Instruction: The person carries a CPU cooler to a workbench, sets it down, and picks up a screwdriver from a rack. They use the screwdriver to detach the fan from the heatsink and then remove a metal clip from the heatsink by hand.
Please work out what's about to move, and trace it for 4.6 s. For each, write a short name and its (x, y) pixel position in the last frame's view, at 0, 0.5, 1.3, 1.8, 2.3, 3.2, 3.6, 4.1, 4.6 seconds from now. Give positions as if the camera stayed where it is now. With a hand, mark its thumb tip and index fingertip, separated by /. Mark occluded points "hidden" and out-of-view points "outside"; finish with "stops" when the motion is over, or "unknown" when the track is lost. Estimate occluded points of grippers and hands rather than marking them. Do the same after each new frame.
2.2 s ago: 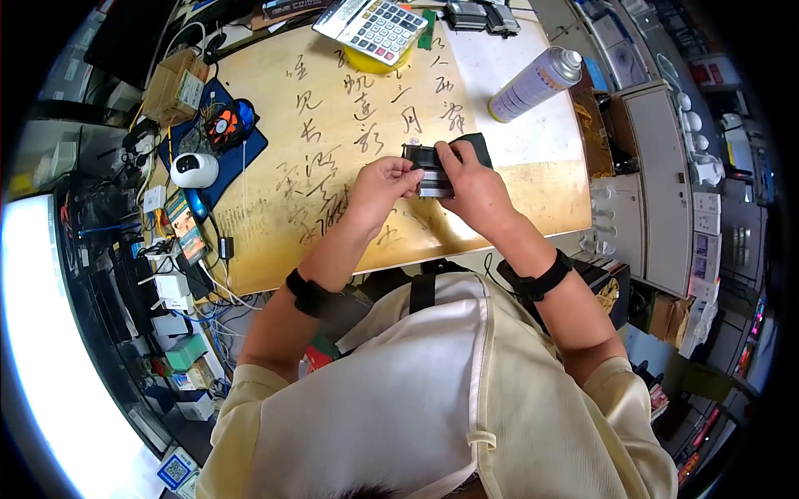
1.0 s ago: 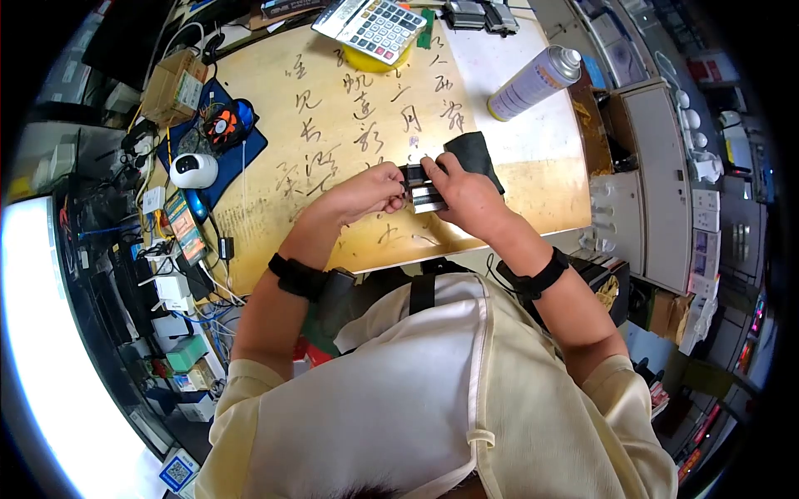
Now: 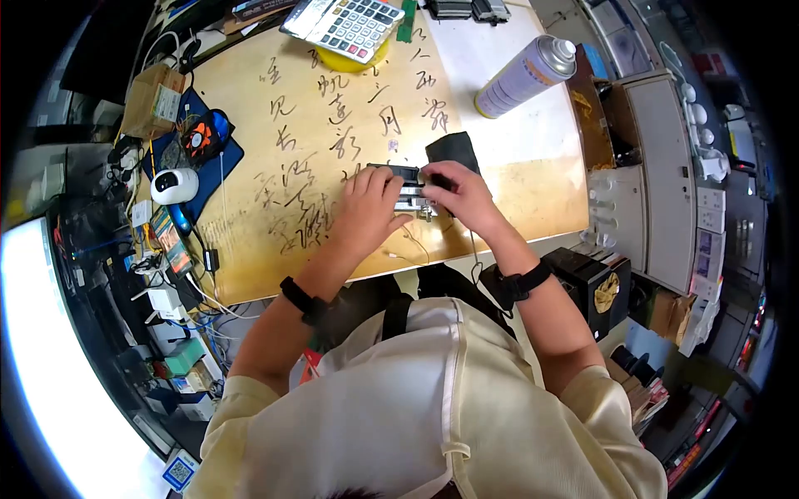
silver finned heatsink: (411, 200) (414, 222) (387, 192) (384, 190) (378, 197) (395, 208) (390, 186) (381, 186) (381, 205)
black fan with red blades: (402, 176) (397, 184) (425, 159) (471, 146) (478, 149) (419, 155) (434, 132) (458, 137) (436, 214)
left hand: (400, 216)/(399, 181) (390, 228)/(395, 207) (406, 205)/(329, 117) (410, 226)/(305, 110) (413, 248)/(304, 114) (391, 193)/(375, 134) (378, 184)/(356, 126) (415, 227)/(339, 138) (398, 247)/(415, 271)
right hand: (423, 195)/(425, 180) (428, 187)/(427, 191) (431, 202)/(428, 138) (451, 214)/(451, 112) (458, 227)/(462, 100) (434, 202)/(427, 135) (437, 181)/(433, 117) (461, 208)/(446, 93) (437, 167)/(416, 130)

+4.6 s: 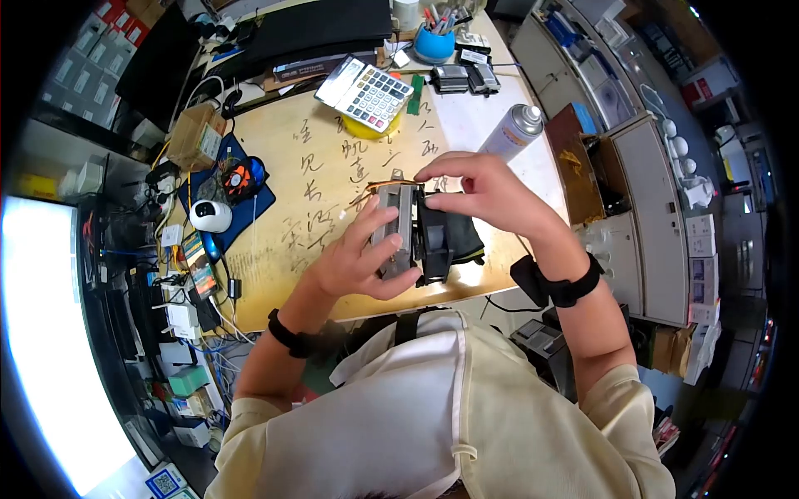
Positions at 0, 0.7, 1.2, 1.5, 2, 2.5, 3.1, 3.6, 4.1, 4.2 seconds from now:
silver finned heatsink: (396, 230) (399, 243) (399, 251) (385, 246) (390, 212) (413, 204) (424, 238) (428, 245) (417, 249) (413, 245)
black fan with red blades: (433, 237) (433, 251) (426, 269) (420, 267) (399, 253) (408, 224) (405, 249) (405, 256) (393, 263) (393, 258)
left hand: (406, 265)/(418, 271) (399, 263)/(422, 280) (400, 293)/(406, 291) (386, 287)/(371, 233) (385, 262)/(363, 223) (413, 225)/(408, 202) (410, 229)/(403, 219) (411, 232)/(405, 225) (395, 240)/(399, 225) (397, 244)/(398, 221)
right hand: (434, 204)/(421, 180) (423, 227)/(415, 209) (436, 229)/(431, 221) (426, 220)/(407, 195) (428, 218)/(433, 209) (423, 219)/(440, 209) (428, 221)/(433, 218) (437, 218)/(435, 232) (425, 221)/(424, 234) (419, 219)/(418, 233)

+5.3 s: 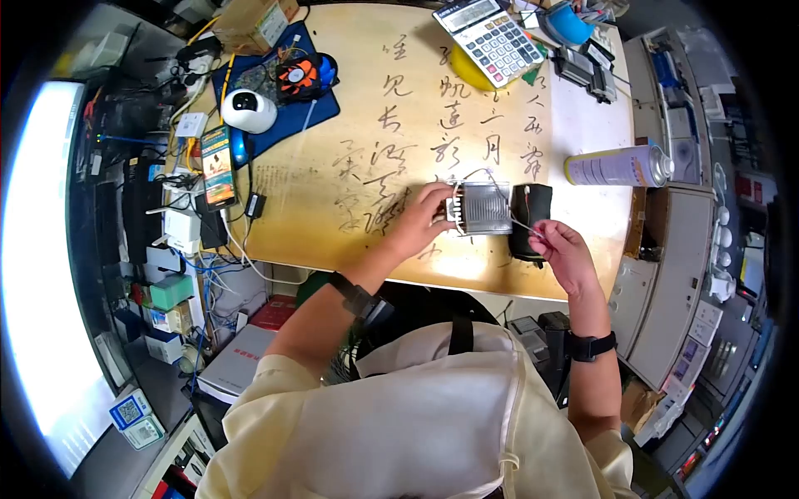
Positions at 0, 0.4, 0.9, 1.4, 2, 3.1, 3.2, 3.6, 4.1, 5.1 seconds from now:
silver finned heatsink: (481, 208) (481, 208) (478, 209) (478, 209) (494, 214) (494, 220) (493, 221) (501, 219) (513, 219) (535, 226)
red-handled screwdriver: (529, 230) (475, 222) (431, 229) (426, 223) (451, 223) (442, 203) (449, 205) (458, 216) (479, 221) (535, 235)
left hand: (454, 227)/(453, 195) (452, 227)/(459, 195) (453, 227)/(461, 196) (455, 226)/(460, 197) (475, 238)/(481, 212) (477, 238)/(483, 219) (476, 241)/(481, 218) (483, 238)/(486, 215) (491, 242)/(491, 221) (513, 243)/(510, 223)
right hand: (549, 225)/(539, 226) (497, 229)/(494, 213) (481, 225)/(489, 228) (476, 221)/(487, 228) (494, 238)/(497, 239) (480, 215)/(499, 216) (487, 223)/(498, 214) (493, 238)/(498, 221) (523, 234)/(522, 223) (555, 245)/(564, 234)

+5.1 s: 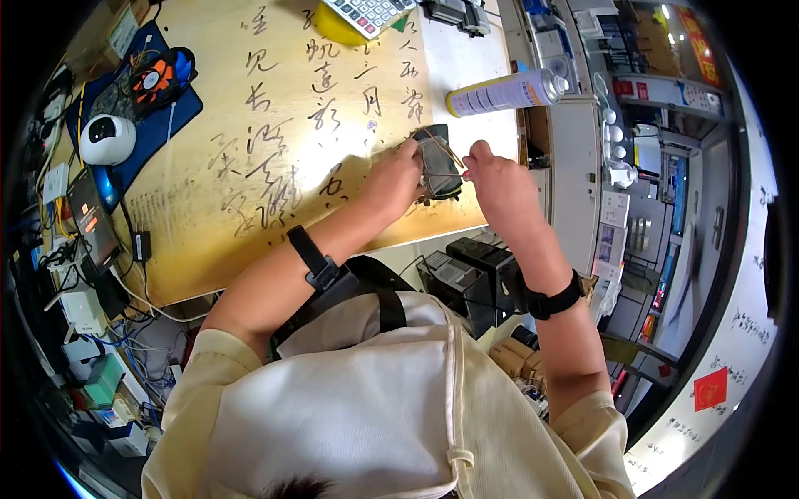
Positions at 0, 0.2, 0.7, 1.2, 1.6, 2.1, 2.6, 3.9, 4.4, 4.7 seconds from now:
silver finned heatsink: (438, 166) (437, 166) (435, 167) (435, 167) (432, 166) (434, 167) (433, 167) (412, 168) (408, 169) (403, 169)
red-handled screwdriver: (462, 175) (459, 174) (459, 174) (457, 176) (449, 179) (454, 176) (451, 177) (416, 178) (408, 177) (404, 178)
left hand: (420, 189)/(412, 170) (417, 190)/(410, 169) (417, 192)/(408, 173) (414, 192)/(407, 173) (412, 192)/(403, 173) (414, 192)/(406, 174) (412, 191)/(405, 172) (389, 182)/(391, 175) stops
right hand: (469, 179)/(476, 166) (466, 172)/(469, 157) (467, 170)/(475, 170) (467, 181)/(473, 179) (466, 188)/(462, 172) (471, 181)/(468, 172) (475, 187)/(467, 180) (425, 182)/(444, 180) (430, 190)/(429, 179) (420, 177)/(417, 167)

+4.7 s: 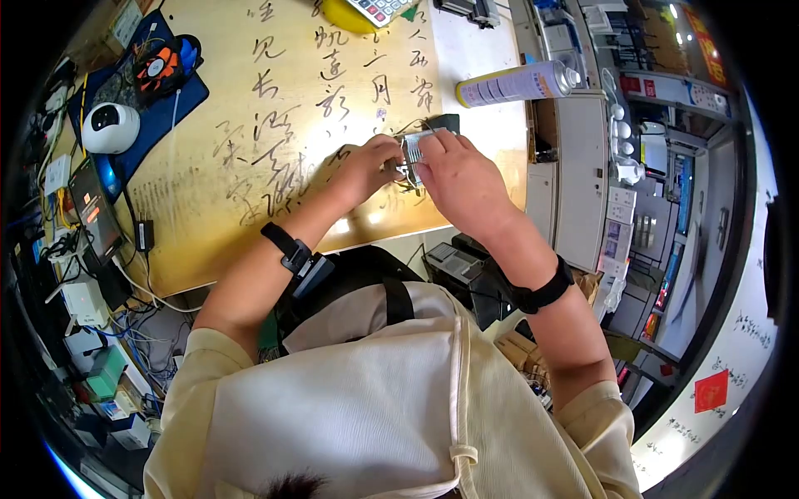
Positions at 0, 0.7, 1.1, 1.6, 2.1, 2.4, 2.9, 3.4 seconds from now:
red-handled screwdriver: (416, 166) (425, 166) (421, 163) (421, 164) (428, 168) (424, 167) (444, 168) (446, 176)
left hand: (399, 174)/(399, 160) (396, 168)/(391, 159) (392, 165)/(388, 158) (395, 160)/(390, 157) (394, 162)/(393, 156) (392, 169)/(390, 159) (395, 164)/(393, 160) (382, 163)/(380, 157)
right hand: (432, 165)/(429, 154) (438, 170)/(436, 159) (434, 170)/(433, 156) (438, 168)/(436, 157) (443, 169)/(440, 155) (432, 166)/(435, 155) (443, 166)/(453, 163) (454, 178)/(460, 181)

